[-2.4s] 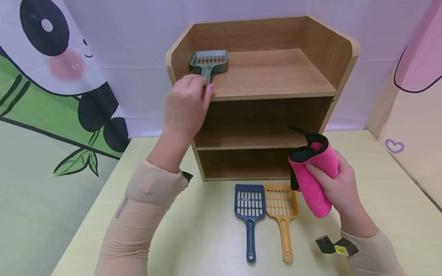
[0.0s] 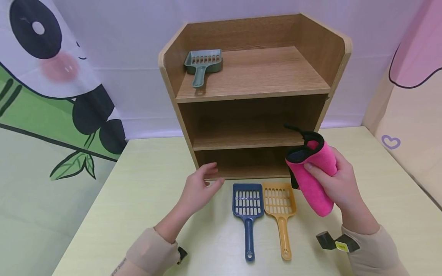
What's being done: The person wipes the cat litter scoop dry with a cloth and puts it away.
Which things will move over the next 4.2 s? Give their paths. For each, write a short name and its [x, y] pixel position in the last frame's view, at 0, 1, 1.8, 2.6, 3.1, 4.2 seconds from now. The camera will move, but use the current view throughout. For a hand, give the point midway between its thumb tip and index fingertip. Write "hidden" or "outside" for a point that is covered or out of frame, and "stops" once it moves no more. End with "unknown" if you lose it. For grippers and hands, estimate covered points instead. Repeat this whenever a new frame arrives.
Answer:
dark blue litter scoop: [248, 211] [248, 211] [249, 211] [237, 203] [234, 198] [262, 186]
pink cloth with black trim: [312, 172] [310, 173] [311, 173] [311, 173] [311, 172] [300, 177]
left hand: [215, 171] [227, 207] [246, 228] [224, 216] [215, 204] [235, 195]
right hand: [302, 156] [301, 157] [301, 157] [301, 158] [301, 156] [290, 160]

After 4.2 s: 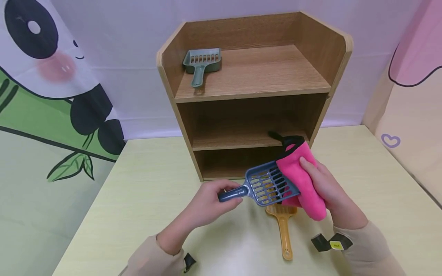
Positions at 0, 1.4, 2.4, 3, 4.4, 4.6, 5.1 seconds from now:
pink cloth with black trim: [300, 176] [294, 178] [306, 177] [304, 178] [288, 178] stops
left hand: [235, 195] [240, 186] [234, 188] [232, 189] [240, 184] [240, 185] [239, 192]
right hand: [290, 160] [285, 165] [306, 152] [304, 157] [279, 163] stops

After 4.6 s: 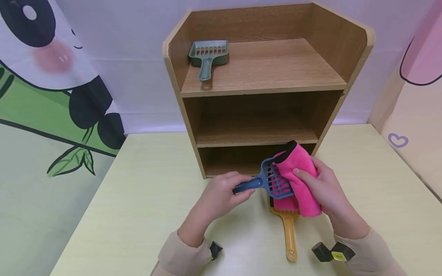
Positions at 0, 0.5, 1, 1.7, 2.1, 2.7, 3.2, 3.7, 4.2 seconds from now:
dark blue litter scoop: [269, 181] [269, 189] [273, 211] [273, 203] [275, 205] [276, 207] [274, 200] [278, 215] [272, 198]
pink cloth with black trim: [296, 178] [298, 180] [291, 200] [298, 192] [297, 193] [295, 194] [305, 192] [294, 201] [300, 190]
left hand: [246, 186] [245, 193] [247, 204] [247, 200] [249, 201] [251, 201] [247, 198] [253, 206] [245, 196]
right hand: [289, 161] [288, 164] [271, 190] [283, 184] [282, 184] [280, 186] [290, 182] [276, 192] [286, 180]

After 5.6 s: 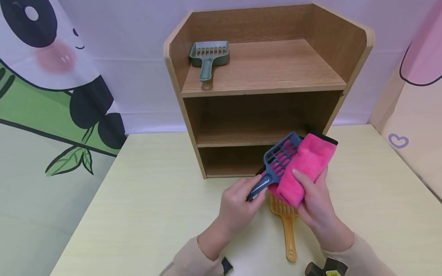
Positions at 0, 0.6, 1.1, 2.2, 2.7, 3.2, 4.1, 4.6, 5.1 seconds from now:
dark blue litter scoop: [277, 165] [282, 169] [281, 171] [282, 170] [282, 169] [282, 168] [277, 181] [272, 180] [277, 179]
pink cloth with black trim: [304, 167] [313, 164] [320, 160] [316, 163] [315, 165] [305, 172] [306, 176] [307, 178] [308, 181]
left hand: [257, 183] [262, 186] [259, 186] [260, 187] [261, 186] [260, 187] [246, 186] stops
right hand: [298, 158] [305, 157] [311, 154] [305, 157] [303, 158] [294, 162] unknown

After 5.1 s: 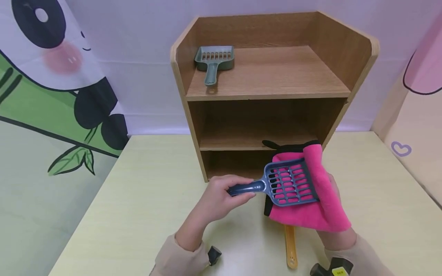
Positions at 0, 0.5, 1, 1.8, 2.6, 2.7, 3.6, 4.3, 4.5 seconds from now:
dark blue litter scoop: [279, 184] [277, 183] [277, 184] [271, 186] [266, 192] [267, 191] [261, 192] [273, 188] [271, 189]
pink cloth with black trim: [311, 186] [311, 186] [311, 184] [310, 181] [294, 198] [295, 196] [291, 195] [299, 188] [298, 190]

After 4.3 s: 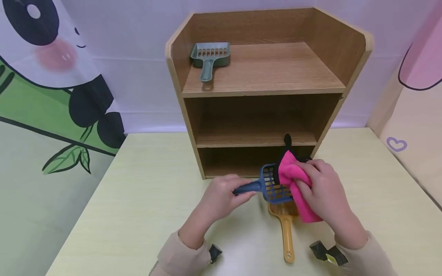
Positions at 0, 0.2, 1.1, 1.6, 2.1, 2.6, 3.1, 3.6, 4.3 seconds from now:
dark blue litter scoop: [269, 185] [268, 186] [266, 181] [258, 185] [263, 182] [267, 174] [274, 184] stops
pink cloth with black trim: [296, 184] [294, 186] [293, 187] [288, 192] [289, 191] [304, 180] [306, 176] stops
right hand: [288, 173] [285, 176] [281, 180] [278, 185] [278, 183] [295, 167] [302, 156] [290, 161] [292, 161]

